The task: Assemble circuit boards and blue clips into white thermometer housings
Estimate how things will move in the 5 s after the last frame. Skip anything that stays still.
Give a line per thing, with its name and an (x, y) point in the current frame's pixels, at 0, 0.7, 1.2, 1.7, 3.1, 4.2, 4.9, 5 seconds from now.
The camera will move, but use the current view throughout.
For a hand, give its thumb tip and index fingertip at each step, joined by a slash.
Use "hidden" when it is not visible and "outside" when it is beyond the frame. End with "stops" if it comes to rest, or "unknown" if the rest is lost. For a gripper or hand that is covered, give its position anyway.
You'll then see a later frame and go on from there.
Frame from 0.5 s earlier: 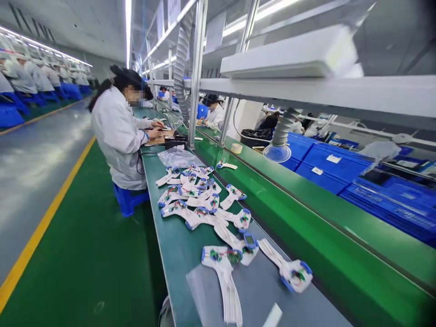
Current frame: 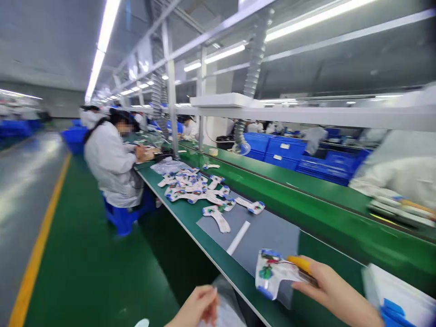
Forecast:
white thermometer housing with circuit board: (274, 272) (389, 326) (386, 314) (409, 323) outside outside outside outside
right hand: (294, 278)/(287, 262) outside outside outside outside outside outside outside

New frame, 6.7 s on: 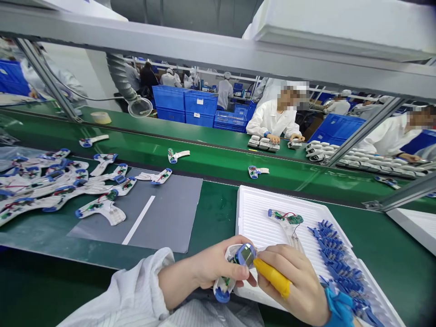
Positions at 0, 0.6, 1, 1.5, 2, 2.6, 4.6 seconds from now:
white thermometer housing with circuit board: (232, 269) (243, 254) (243, 255) (224, 242) (233, 247) (236, 245) (236, 174)
small blue plastic clip: hidden hidden hidden (329, 287) (290, 264) (245, 257) hidden
left hand: (250, 274)/(253, 253) (253, 276)/(253, 249) (252, 277)/(253, 256) (224, 228)/(225, 226) (230, 243)/(229, 228) (244, 253)/(232, 223) (238, 178)/(233, 159)
right hand: (259, 269)/(254, 265) (259, 269)/(250, 260) (260, 266)/(248, 259) (323, 272)/(320, 273) (295, 270)/(287, 264) (247, 255)/(241, 247) unknown

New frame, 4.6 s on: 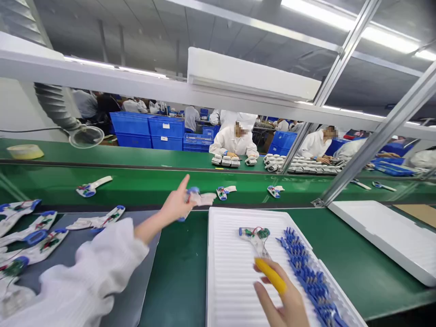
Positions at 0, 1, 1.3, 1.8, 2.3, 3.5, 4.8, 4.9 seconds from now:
white thermometer housing with circuit board: (196, 199) (276, 217) stops
white thermometer housing with circuit board: (225, 192) outside outside (157, 288) (165, 258) (165, 258) (164, 289) (173, 298)
left hand: (196, 203)/(191, 184) (165, 322)/(184, 301) outside/(151, 317) unknown

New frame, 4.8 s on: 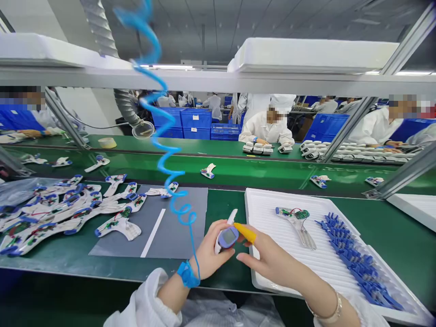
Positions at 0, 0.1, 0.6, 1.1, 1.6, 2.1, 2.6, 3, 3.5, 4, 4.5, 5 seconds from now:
white thermometer housing with circuit board: (227, 236) (235, 242) (242, 259) (244, 261) (243, 260) (247, 260) (245, 263) (238, 232) (231, 219) stops
white thermometer housing with circuit board: (208, 171) (208, 171) (208, 171) (208, 171) (208, 171) (208, 171) (208, 171) (208, 171) (245, 167) (233, 210) (230, 239) (236, 245)
left hand: (234, 252)/(231, 228) (238, 260)/(238, 232) (251, 284)/(252, 249) (249, 286)/(252, 252) (249, 277)/(250, 250) (257, 298)/(258, 252) (256, 288)/(253, 251) (246, 242)/(243, 226) (212, 200)/(205, 199) (228, 231)/(238, 211) (239, 273)/(243, 237) (250, 280)/(247, 243)
right hand: (243, 248)/(234, 228) (247, 254)/(237, 239) (263, 265)/(252, 244) (257, 266)/(258, 270) (259, 266)/(256, 267) (258, 263)/(252, 258) (248, 260)/(245, 262) (242, 224)/(244, 230) (241, 170)/(241, 171) (245, 235)/(242, 221) (248, 252)/(238, 243) (253, 250)/(251, 243)

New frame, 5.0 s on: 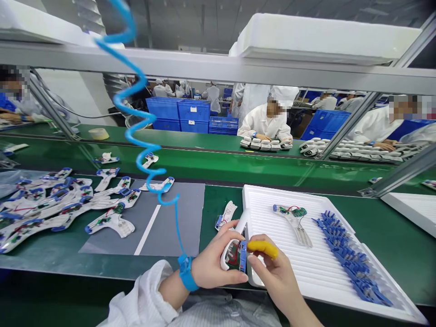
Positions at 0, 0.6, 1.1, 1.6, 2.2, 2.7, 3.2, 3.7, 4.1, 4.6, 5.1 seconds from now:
white thermometer housing with circuit board: (234, 250) (234, 245) (233, 257) (232, 255) (219, 249) (214, 218) stops
white thermometer housing with circuit board: (150, 160) (150, 160) (150, 160) (150, 160) (150, 160) (187, 158) (225, 175) (217, 257) (228, 271) (239, 261) (237, 248)
left hand: (247, 284)/(246, 244) (241, 271)/(241, 243) (246, 287)/(241, 248) (245, 286)/(237, 248) (224, 234)/(222, 219) (201, 167)/(198, 164) (224, 194)/(222, 183) (201, 221)/(228, 229) (222, 250)/(242, 247) (246, 288)/(246, 245) (244, 281)/(242, 244)
right hand: (252, 252)/(249, 245) (245, 256)/(242, 253) (247, 261)/(247, 265) (239, 258)/(237, 259) (234, 253)/(231, 255) unknown

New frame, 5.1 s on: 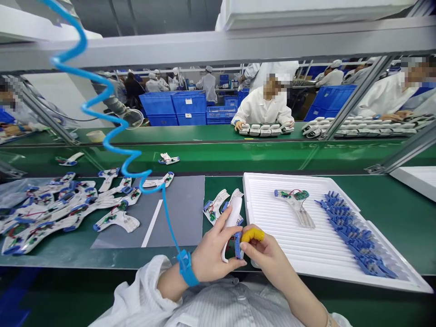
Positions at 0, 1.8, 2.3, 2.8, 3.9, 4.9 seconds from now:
white thermometer housing with circuit board: (233, 233) (201, 200) (207, 194) stops
white thermometer housing with circuit board: (168, 159) (168, 159) (205, 152) (222, 196) (154, 240) (214, 221)
left hand: (245, 264)/(242, 229) (206, 197)/(204, 190) (202, 155)/(199, 153) (220, 211)/(222, 197) (228, 270)/(233, 227) (239, 256)/(234, 228)
right hand: (242, 241)/(243, 243) (235, 230)/(228, 226) unknown

